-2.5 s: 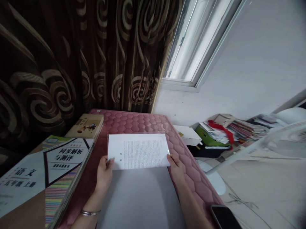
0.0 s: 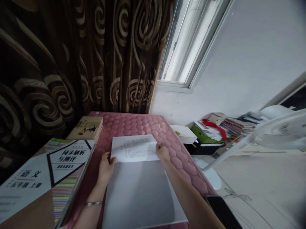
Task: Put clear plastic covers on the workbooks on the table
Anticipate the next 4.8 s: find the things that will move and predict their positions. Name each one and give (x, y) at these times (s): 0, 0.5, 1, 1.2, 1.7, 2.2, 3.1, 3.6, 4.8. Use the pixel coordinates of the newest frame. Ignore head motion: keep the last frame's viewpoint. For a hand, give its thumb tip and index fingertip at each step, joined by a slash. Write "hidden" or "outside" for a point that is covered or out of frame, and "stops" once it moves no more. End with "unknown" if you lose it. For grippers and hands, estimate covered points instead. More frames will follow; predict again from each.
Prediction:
white and teal calligraphy workbook with clear plastic cover: (138, 169) (138, 170) (139, 169) (141, 170) (136, 178) stops
left hand: (114, 157)/(110, 153) (114, 156)/(110, 152) (134, 160)/(135, 151) (133, 158)/(131, 150) (134, 158)/(130, 150) (120, 154)/(118, 147) (134, 225)/(139, 216) (131, 193)/(136, 184) (127, 154)/(127, 145)
right hand: (158, 145)/(157, 147) (159, 146)/(158, 148) (156, 146)/(157, 148) (158, 146)/(158, 148) (136, 154)/(135, 147) (149, 153)/(150, 146) (130, 159)/(132, 151) (128, 173)/(130, 162) (124, 149)/(125, 144)

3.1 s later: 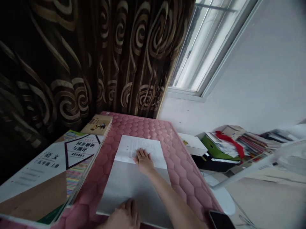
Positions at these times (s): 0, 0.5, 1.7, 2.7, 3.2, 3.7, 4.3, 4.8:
left hand: (132, 220)/(137, 212) (132, 189)/(138, 182) (132, 153)/(132, 145) (134, 151)/(137, 143) (126, 148)/(124, 141) (119, 161)/(119, 154) (118, 164)/(118, 157) (118, 163)/(118, 159)
right hand: (134, 157)/(137, 151) (131, 170)/(133, 160) (129, 148)/(130, 143) (144, 149)/(146, 143) (151, 151)/(157, 147) (145, 150)/(150, 145) (120, 139)/(129, 134) (118, 149)/(126, 140)

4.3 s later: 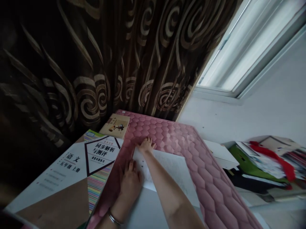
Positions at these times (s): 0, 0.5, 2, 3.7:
left hand: (137, 172)/(137, 163) (137, 171)/(136, 165) (195, 192)/(187, 174) (187, 184)/(187, 173)
right hand: (137, 142)/(146, 137) (135, 153)/(144, 143) unknown

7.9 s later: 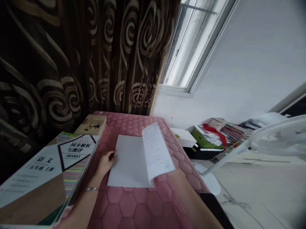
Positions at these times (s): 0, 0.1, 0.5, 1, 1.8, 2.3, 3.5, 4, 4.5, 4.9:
white and teal calligraphy workbook with clear plastic cover: (140, 160) (131, 161) (127, 160) (123, 161) (123, 161) (133, 159) stops
left hand: (114, 156)/(116, 152) (113, 155)/(115, 151) (113, 155)/(114, 150) (111, 161)/(114, 158) (110, 155)/(112, 152) (116, 154)/(118, 150) (120, 171)/(122, 160) (132, 149)/(135, 143) (123, 144)/(123, 138) (125, 164)/(124, 154)

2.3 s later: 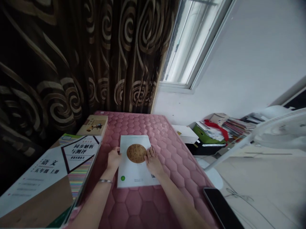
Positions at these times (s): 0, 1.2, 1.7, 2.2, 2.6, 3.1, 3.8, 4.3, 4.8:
white and teal calligraphy workbook with clear plastic cover: (137, 159) (137, 160) (137, 160) (137, 160) (137, 160) (137, 160) (137, 158) (130, 161) (135, 160)
left hand: (119, 154)/(121, 149) (124, 171)/(126, 160) (135, 148)/(137, 142) (126, 143)/(125, 137) (129, 163)/(128, 153) (120, 168)/(117, 160) (129, 153)/(126, 155) (151, 157)/(150, 156) (119, 157)/(115, 154)
right hand: (145, 157)/(148, 150) (146, 177)/(147, 164) (132, 142)/(131, 139) (142, 142)/(145, 138) (135, 152)/(137, 146) (146, 172)/(148, 162) (134, 157)/(132, 152) (144, 155)/(139, 156) unknown

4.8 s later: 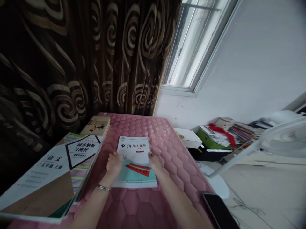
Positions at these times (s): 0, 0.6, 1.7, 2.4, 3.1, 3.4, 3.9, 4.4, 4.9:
white and teal calligraphy workbook with clear plastic cover: (134, 160) (137, 153) (136, 153) (136, 153) (136, 153) (136, 153) (136, 153) (136, 160) (135, 160)
left hand: (119, 156)/(116, 153) (122, 145)/(121, 144) (119, 172)/(122, 161) (122, 176)/(126, 165) (131, 143)/(131, 137) (126, 142)/(125, 136) (117, 160)/(121, 154) (115, 169)/(120, 165) (128, 190)/(132, 186)

